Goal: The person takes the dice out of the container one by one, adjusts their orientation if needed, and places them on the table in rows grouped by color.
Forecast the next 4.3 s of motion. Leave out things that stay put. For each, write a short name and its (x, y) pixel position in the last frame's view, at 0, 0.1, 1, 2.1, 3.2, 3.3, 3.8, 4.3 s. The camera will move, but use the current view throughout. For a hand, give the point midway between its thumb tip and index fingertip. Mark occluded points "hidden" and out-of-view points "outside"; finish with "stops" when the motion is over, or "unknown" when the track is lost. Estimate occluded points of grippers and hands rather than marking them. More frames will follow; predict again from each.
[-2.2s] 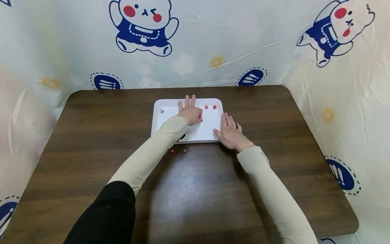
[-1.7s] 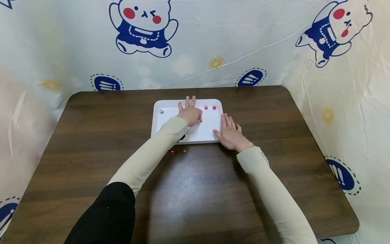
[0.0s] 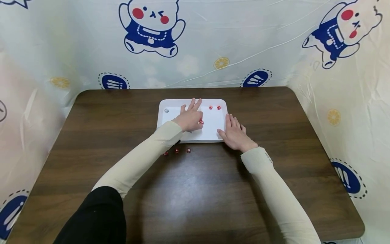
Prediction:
red die: (202, 123) (202, 123) (200, 127) (201, 135) (203, 144) (202, 145) (202, 148) (201, 149)
left hand: (195, 125) (195, 126) (193, 129) (193, 137) (195, 146) (195, 146) (195, 149) (194, 149)

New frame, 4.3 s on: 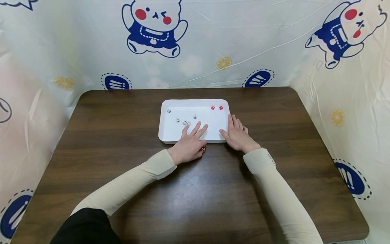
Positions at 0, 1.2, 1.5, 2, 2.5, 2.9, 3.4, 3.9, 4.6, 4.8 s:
left hand: (196, 150) (196, 151) (196, 151) (196, 151) (199, 147) (198, 132) (197, 115) (204, 106) (207, 107) (207, 108)

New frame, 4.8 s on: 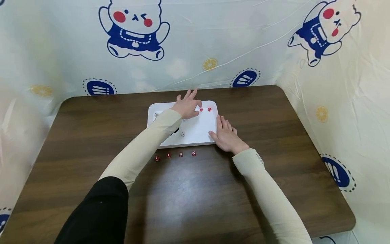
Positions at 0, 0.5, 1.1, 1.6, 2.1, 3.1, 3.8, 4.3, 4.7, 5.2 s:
red die: (201, 109) (201, 109) (201, 110) (200, 113) (200, 114) (198, 113) (197, 117) (195, 121) (195, 124) (197, 131)
left hand: (194, 110) (195, 112) (196, 112) (195, 116) (194, 117) (191, 115) (190, 119) (189, 123) (189, 126) (191, 131)

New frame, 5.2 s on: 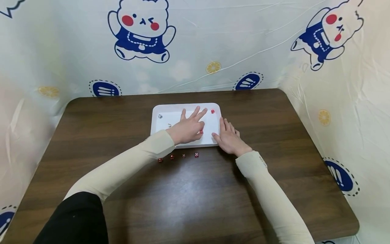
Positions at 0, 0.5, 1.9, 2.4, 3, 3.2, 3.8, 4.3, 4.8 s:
red die: (201, 132) (203, 137) (207, 148) (207, 151) stops
left hand: (195, 133) (198, 138) (201, 150) (201, 154) stops

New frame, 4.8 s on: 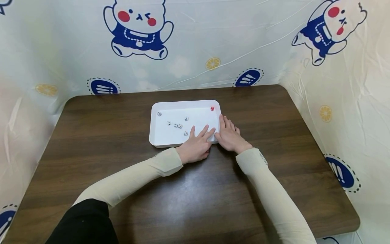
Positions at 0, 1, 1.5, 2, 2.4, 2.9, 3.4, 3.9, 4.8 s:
left hand: (202, 151) (201, 139) (194, 116) (197, 104) (203, 105) (206, 108) (206, 109) (206, 111) (210, 113)

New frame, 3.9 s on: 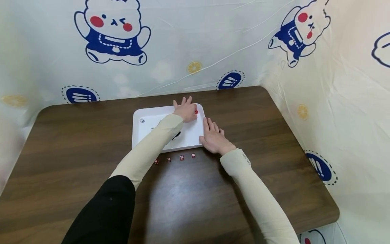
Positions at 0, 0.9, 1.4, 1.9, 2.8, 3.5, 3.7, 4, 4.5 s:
red die: (196, 112) (199, 114) (199, 116) (198, 115) (190, 115) (183, 117) (183, 118) (183, 120) (187, 123)
left hand: (190, 114) (194, 116) (194, 116) (193, 116) (184, 115) (178, 116) (178, 118) (178, 120) (181, 125)

